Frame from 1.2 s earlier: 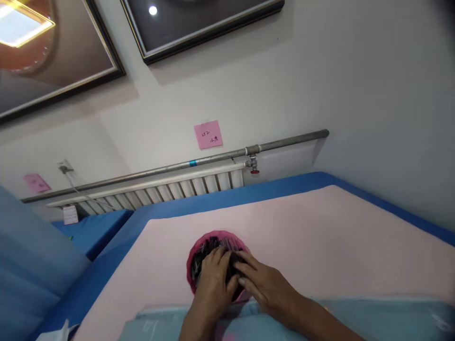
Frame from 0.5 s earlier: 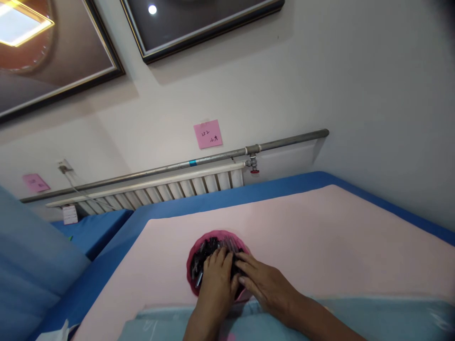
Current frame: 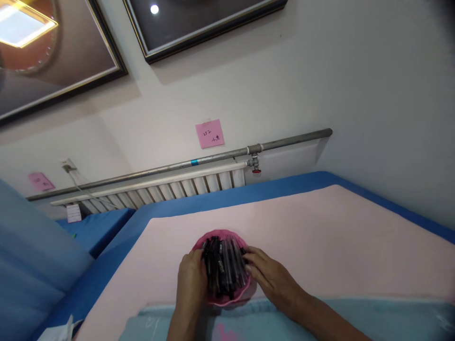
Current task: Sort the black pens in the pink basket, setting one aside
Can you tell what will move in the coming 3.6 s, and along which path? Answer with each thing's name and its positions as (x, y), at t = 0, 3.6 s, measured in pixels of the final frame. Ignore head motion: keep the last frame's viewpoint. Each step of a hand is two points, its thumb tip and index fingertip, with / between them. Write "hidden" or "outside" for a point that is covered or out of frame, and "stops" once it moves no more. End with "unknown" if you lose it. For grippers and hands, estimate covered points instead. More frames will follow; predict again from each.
right hand: (248, 265)/(239, 258) (263, 247)/(258, 242)

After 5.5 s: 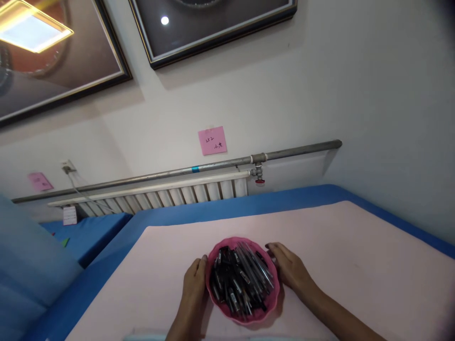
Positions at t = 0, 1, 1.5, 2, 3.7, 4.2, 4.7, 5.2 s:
right hand: (271, 243)/(264, 250) (263, 237)/(263, 248) (257, 243)/(257, 254) (261, 232)/(259, 244) unknown

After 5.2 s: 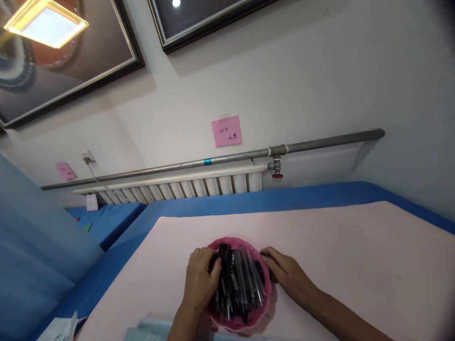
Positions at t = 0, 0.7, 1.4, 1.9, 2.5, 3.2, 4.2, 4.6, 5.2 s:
black pen with clear barrel: hidden hidden (217, 259) (224, 256) (224, 257) (248, 251) (260, 245) (240, 265) (235, 266)
left hand: (217, 257)/(219, 259) (226, 265)/(225, 267) (217, 249)/(215, 257) (210, 245)/(205, 245) (212, 245)/(205, 246) (214, 248)/(215, 245) (220, 262)/(225, 257) (217, 250)/(212, 245) (221, 251)/(218, 250)
right hand: (262, 254)/(259, 262) (259, 257)/(256, 257) (257, 264)/(253, 267) (249, 275)/(247, 280) (250, 276)/(247, 280) (252, 257)/(249, 260) (261, 246)/(257, 250) (247, 273)/(245, 278) (246, 280)/(243, 284)

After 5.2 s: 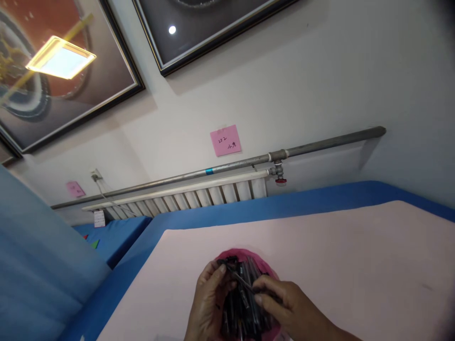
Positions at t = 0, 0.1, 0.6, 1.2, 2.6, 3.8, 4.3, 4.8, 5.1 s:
black pen with clear barrel: (242, 280) (243, 281) (241, 280) (243, 279) (249, 281) (228, 272) (232, 269) (235, 271) (236, 272)
left hand: (227, 265)/(224, 264) (227, 265)/(224, 265) (224, 264)/(219, 263) (230, 265)/(228, 266) (243, 273)/(243, 273) (221, 263)/(220, 262) (223, 263)/(220, 259) (230, 265)/(227, 260) (236, 267)/(233, 263)
right hand: (256, 296)/(252, 301) (256, 296)/(253, 301) (255, 296)/(252, 301) (256, 294)/(253, 300) (257, 291)/(256, 300) (265, 281)/(258, 279) (263, 292)/(257, 288) (262, 287)/(261, 291) (262, 287)/(261, 291)

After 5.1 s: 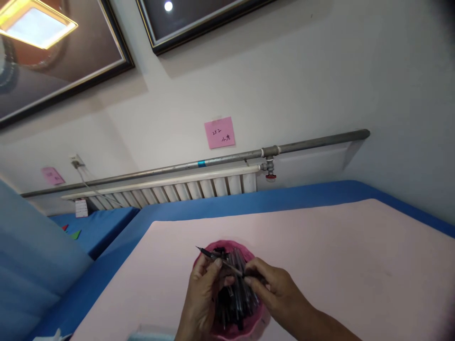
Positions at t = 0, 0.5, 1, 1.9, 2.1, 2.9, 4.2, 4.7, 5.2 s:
black pen with clear barrel: (223, 262) (223, 263) (222, 263) (225, 265) (225, 266) (240, 251) (238, 252) stops
left hand: (223, 258)/(221, 254) (222, 258)/(220, 254) (222, 258)/(220, 254) (224, 260)/(223, 256) (225, 260)/(224, 258) (220, 272)/(220, 278) (193, 261)/(199, 257) (207, 269)/(213, 264) (210, 267)/(215, 266)
right hand: (248, 277)/(246, 281) (249, 281)/(243, 280) (248, 271)/(245, 279) (248, 283)/(246, 285) (248, 284)/(250, 292) (250, 265)/(249, 273) stops

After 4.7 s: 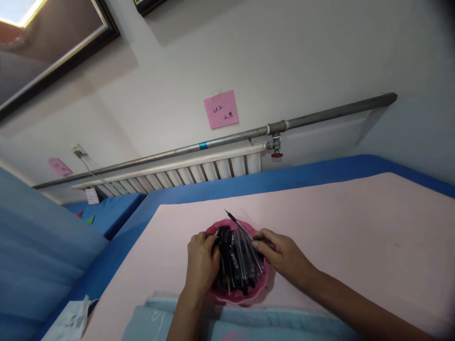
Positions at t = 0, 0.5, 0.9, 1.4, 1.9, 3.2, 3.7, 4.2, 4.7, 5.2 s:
black pen with clear barrel: (243, 229) (242, 230) (242, 230) (238, 234) (236, 244) (232, 246) (233, 244) (231, 243) (234, 247) (232, 243)
left hand: (213, 245)/(220, 240) (217, 243)/(221, 242) (216, 242)/(221, 244) (204, 229)/(201, 231) (206, 230)/(202, 235) (212, 231)/(210, 237) (215, 232)/(213, 236) (212, 231)/(211, 234) stops
right hand: (253, 240)/(252, 245) (253, 241)/(252, 246) (253, 240)/(251, 245) (252, 246)/(249, 250) (252, 250)/(246, 252) (249, 254)/(245, 257) stops

